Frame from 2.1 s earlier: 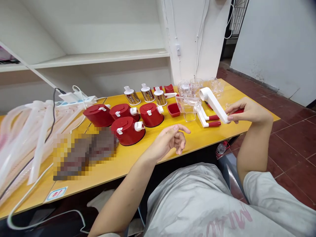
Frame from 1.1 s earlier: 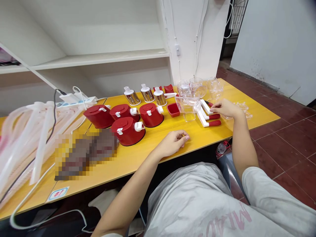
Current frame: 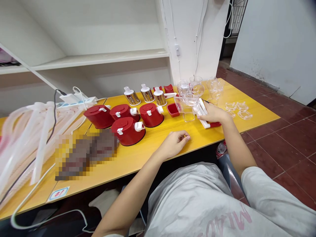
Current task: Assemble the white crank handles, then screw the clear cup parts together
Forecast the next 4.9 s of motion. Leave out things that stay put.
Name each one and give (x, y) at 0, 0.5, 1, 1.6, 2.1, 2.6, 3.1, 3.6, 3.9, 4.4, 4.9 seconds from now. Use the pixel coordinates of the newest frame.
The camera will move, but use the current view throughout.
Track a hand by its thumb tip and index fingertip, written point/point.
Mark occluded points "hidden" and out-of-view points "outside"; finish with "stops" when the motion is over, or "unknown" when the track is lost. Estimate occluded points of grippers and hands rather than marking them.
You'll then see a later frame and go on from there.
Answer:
white crank handle with red grip: hidden (200, 109) (200, 110) (199, 110) (198, 110) (198, 111) (197, 112) (201, 116) (202, 117) stops
white hollow crank body with red grip: (171, 95) (171, 95) (171, 95) (171, 95) (171, 95) (171, 95) (171, 95) (171, 95) (171, 95) (169, 83) (167, 71)
left hand: (190, 137)/(189, 141) (190, 137)/(189, 142) (190, 137)/(189, 142) (190, 137)/(189, 142) (190, 137)/(189, 141) (190, 137)/(190, 142) (190, 139)/(190, 142) (158, 64)/(161, 62) (171, 94)/(173, 92) (176, 99)/(172, 96) (165, 70)/(159, 69)

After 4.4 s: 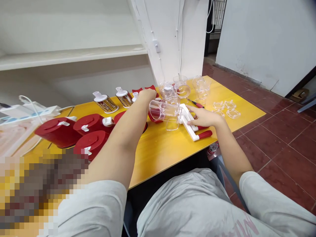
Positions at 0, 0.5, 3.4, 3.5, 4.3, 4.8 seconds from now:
white crank handle with red grip: (188, 113) (188, 114) (191, 119) stops
white hollow crank body with red grip: (148, 86) (144, 72) (147, 159) (148, 157) (158, 156) (164, 155)
flat white crank cover plate: hidden hidden hidden (46, 183) (165, 136) (182, 120)
left hand: (161, 102)/(156, 98) (144, 70)/(136, 69) unknown
right hand: (188, 124)/(183, 107) (188, 123)/(183, 108) (163, 158)/(145, 153) (165, 158)/(147, 152) (169, 142)/(166, 137) (182, 126)/(187, 120)

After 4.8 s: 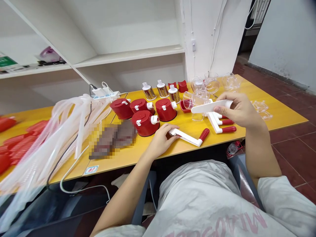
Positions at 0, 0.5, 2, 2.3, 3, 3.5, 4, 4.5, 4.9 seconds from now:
white hollow crank body with red grip: (188, 138) (168, 129) (177, 134) (179, 135) (180, 127) (186, 129) stops
flat white crank cover plate: (211, 107) (217, 103) (192, 130) (191, 129) (187, 126) (194, 127) stops
left hand: (181, 135)/(180, 128) (141, 110)/(166, 118) (163, 122)/(174, 125) (162, 126)/(175, 122) (171, 128)/(166, 124) (186, 132)/(178, 123) (184, 129)/(178, 120) (186, 132)/(179, 122) (186, 132)/(179, 124)
right hand: (211, 112)/(215, 108) (217, 102)/(224, 98) (185, 124)/(186, 114) (182, 124)/(179, 111) (180, 133)/(173, 125) (186, 134)/(182, 126) stops

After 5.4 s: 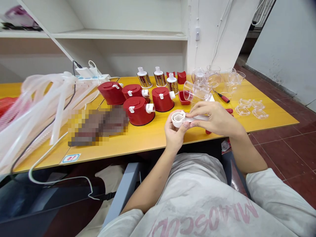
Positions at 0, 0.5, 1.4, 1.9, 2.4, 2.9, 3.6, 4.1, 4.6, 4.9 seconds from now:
white hollow crank body with red grip: (189, 120) (188, 121) (189, 128) (185, 133) (185, 130) (184, 125) (181, 115) (186, 115) stops
flat white crank cover plate: (197, 118) (194, 123) (190, 130) (186, 135) (186, 132) (181, 121) (177, 112) (182, 115) (186, 118) (186, 121)
left hand: (187, 122)/(181, 113) (184, 120)/(180, 113) (176, 125)/(180, 121) (171, 133)/(177, 126) (168, 139)/(177, 126) (172, 123)/(188, 122) (185, 119)/(183, 110) (189, 126)/(186, 109) (188, 126)/(187, 112) (187, 127)/(190, 124)
right hand: (188, 124)/(184, 119) (190, 129)/(183, 121) (190, 132)/(183, 128) (187, 135)/(179, 132) (188, 132)/(181, 131) (188, 129)/(176, 133) (179, 119)/(176, 113) (184, 120)/(182, 114) (183, 125)/(184, 118) (183, 129)/(185, 121)

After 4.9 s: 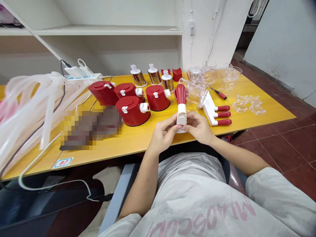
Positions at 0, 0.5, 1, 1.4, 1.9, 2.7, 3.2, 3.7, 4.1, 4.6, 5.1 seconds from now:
white hollow crank body with red grip: (182, 116) (184, 130) (183, 119) (183, 113) (187, 113) (185, 115) (183, 116) (182, 115) (171, 112) (170, 114) (168, 118)
flat white crank cover plate: (182, 120) (185, 139) (186, 125) (186, 117) (188, 118) (188, 119) (183, 115) (182, 113) (171, 113) (172, 117) (169, 121)
left hand: (183, 126)/(186, 123) (184, 136)/(186, 123) (184, 130)/(184, 120) (187, 128)/(181, 108) (185, 126)/(184, 108) (186, 129)/(184, 112) (186, 125)/(183, 107) (184, 121)/(180, 106) (181, 121)/(172, 109) (185, 124)/(171, 116) (177, 119)/(172, 115)
right hand: (179, 128)/(181, 120) (185, 130)/(179, 124) (184, 127)/(178, 120) (185, 123)/(177, 118) (185, 125)/(183, 121) (183, 127)/(179, 117) (182, 122)/(177, 113) (182, 123)/(177, 110) (181, 126)/(176, 110) (181, 125)/(175, 112) (176, 132)/(174, 115)

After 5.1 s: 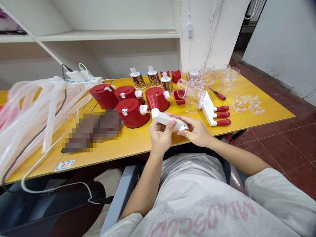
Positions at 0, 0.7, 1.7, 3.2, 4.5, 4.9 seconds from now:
white hollow crank body with red grip: (167, 119) (169, 126) (165, 123) (167, 117) (172, 124) (173, 124)
flat white crank cover plate: (168, 122) (172, 128) (166, 126) (173, 114) (173, 117) (174, 117)
left hand: (176, 120)/(171, 116) (154, 134)/(177, 125) (142, 127)/(164, 121) (182, 123)/(158, 100) (175, 119)/(170, 103) (177, 121)/(171, 102)
right hand: (175, 133)/(173, 117) (176, 130)/(172, 120) (177, 130)/(173, 113) (185, 124)/(182, 116) (186, 126)/(182, 122) (187, 127)/(183, 125)

